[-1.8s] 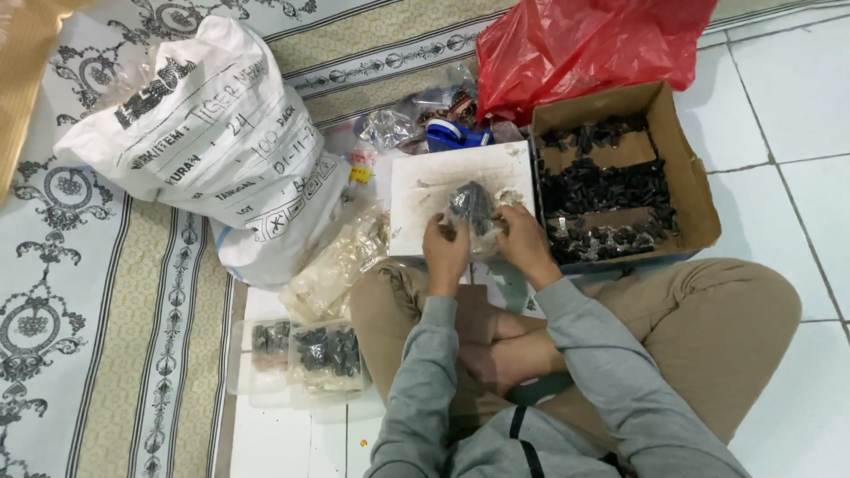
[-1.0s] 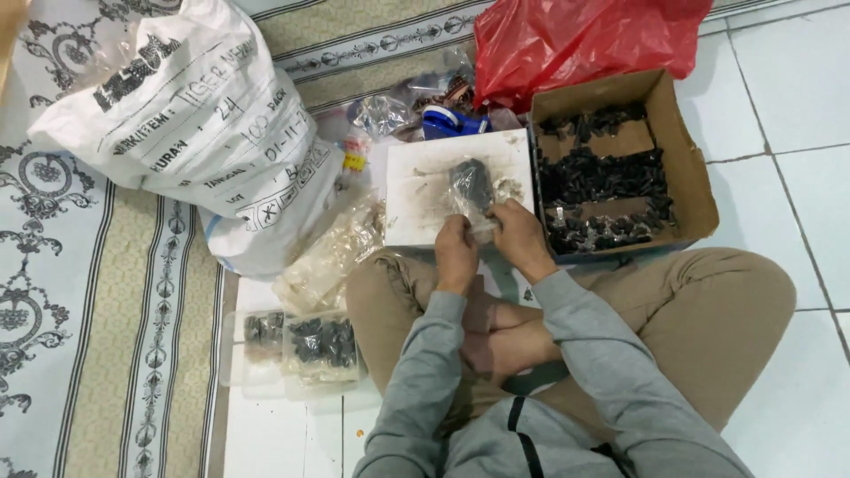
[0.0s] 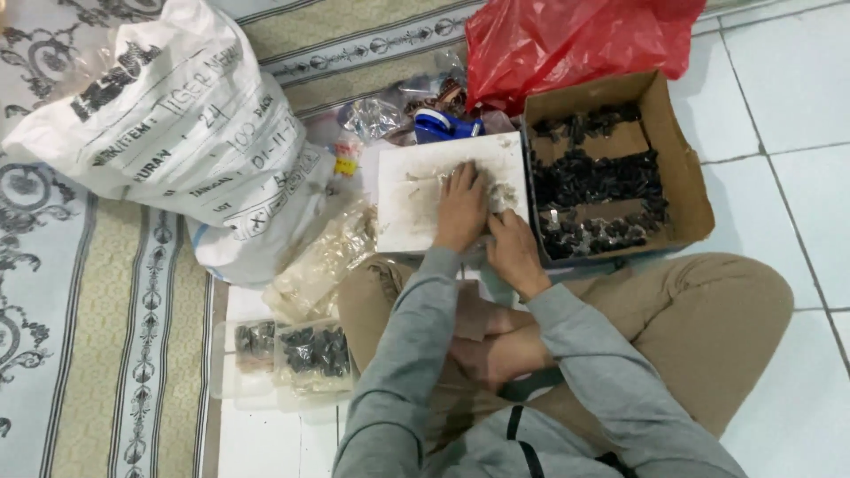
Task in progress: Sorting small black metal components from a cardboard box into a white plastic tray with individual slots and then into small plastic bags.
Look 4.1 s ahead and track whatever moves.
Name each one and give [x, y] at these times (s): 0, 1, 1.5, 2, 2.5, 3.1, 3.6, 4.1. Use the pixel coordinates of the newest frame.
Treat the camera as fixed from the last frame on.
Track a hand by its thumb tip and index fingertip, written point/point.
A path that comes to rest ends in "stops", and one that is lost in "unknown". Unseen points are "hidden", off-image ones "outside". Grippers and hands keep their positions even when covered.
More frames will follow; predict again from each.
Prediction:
small clear plastic bag of black components: [479, 198] [463, 200] [465, 201] [459, 195] [459, 195] [460, 190] [460, 191] [460, 200]
left hand: [485, 194]/[484, 173] [454, 170]/[445, 146] [459, 186]/[445, 158] [465, 239]/[467, 233] [461, 252]/[451, 213] [458, 245]/[465, 227] [458, 258]/[458, 224] [468, 270]/[467, 241]
right hand: [490, 241]/[486, 219] [493, 232]/[484, 211] [496, 234]/[482, 210] [498, 232]/[482, 209] [479, 246]/[474, 212] [490, 236]/[478, 231] [498, 246]/[478, 228] [511, 265]/[482, 239]

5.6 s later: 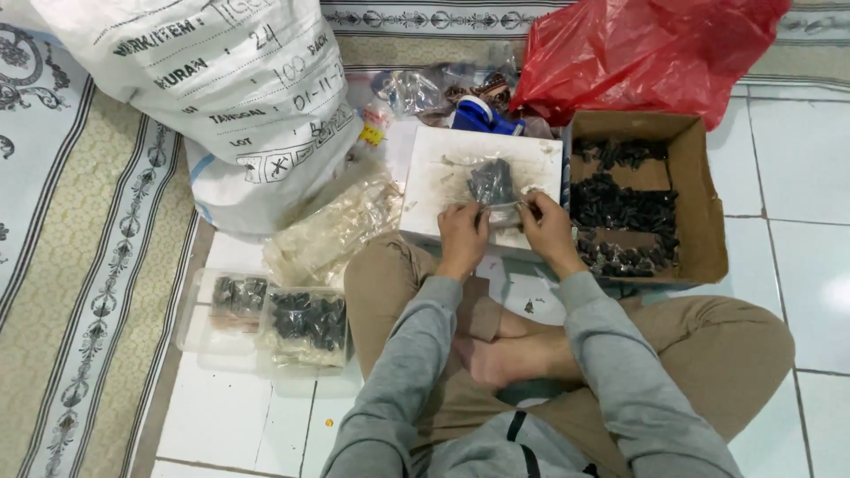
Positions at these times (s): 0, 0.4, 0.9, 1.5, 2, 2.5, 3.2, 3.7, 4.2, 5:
small clear plastic bag of black components: [491, 185] [487, 178] [491, 174] [490, 173] [491, 175] [492, 173] [491, 171] [491, 172] [496, 170] [499, 168]
left hand: [487, 214]/[485, 212] [494, 210]/[494, 195] [529, 225]/[514, 192] [531, 224]/[512, 190] [529, 231]/[513, 191] [530, 230]/[513, 191] [527, 230]/[511, 189] [530, 234]/[510, 198] [534, 239]/[518, 210] [528, 239]/[515, 200]
right hand: [520, 208]/[519, 205] [514, 199]/[516, 199] [539, 134]/[542, 126] [509, 116]/[511, 116] [516, 111]/[515, 110] [533, 129]/[540, 121] [541, 120]/[542, 113] [521, 180]/[520, 171] [511, 190]/[513, 175] [515, 180]/[536, 177]

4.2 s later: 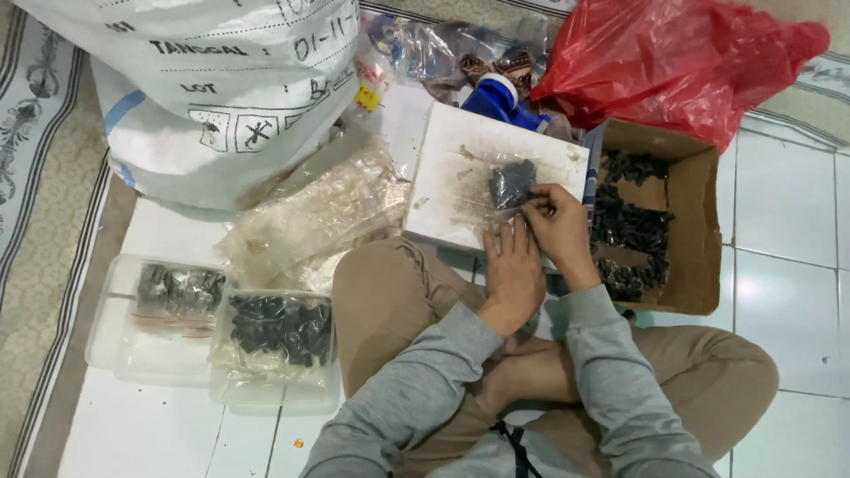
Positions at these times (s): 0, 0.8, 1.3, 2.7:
small clear plastic bag of black components: [511, 186] [514, 184] [525, 182] [529, 220]
left hand: [541, 267]/[529, 233] [535, 266]/[530, 224] [528, 227]/[530, 213] [510, 239]/[511, 195]
right hand: [524, 210]/[529, 194] [529, 201]/[548, 198] [558, 223]/[559, 218] [539, 240]/[567, 201]

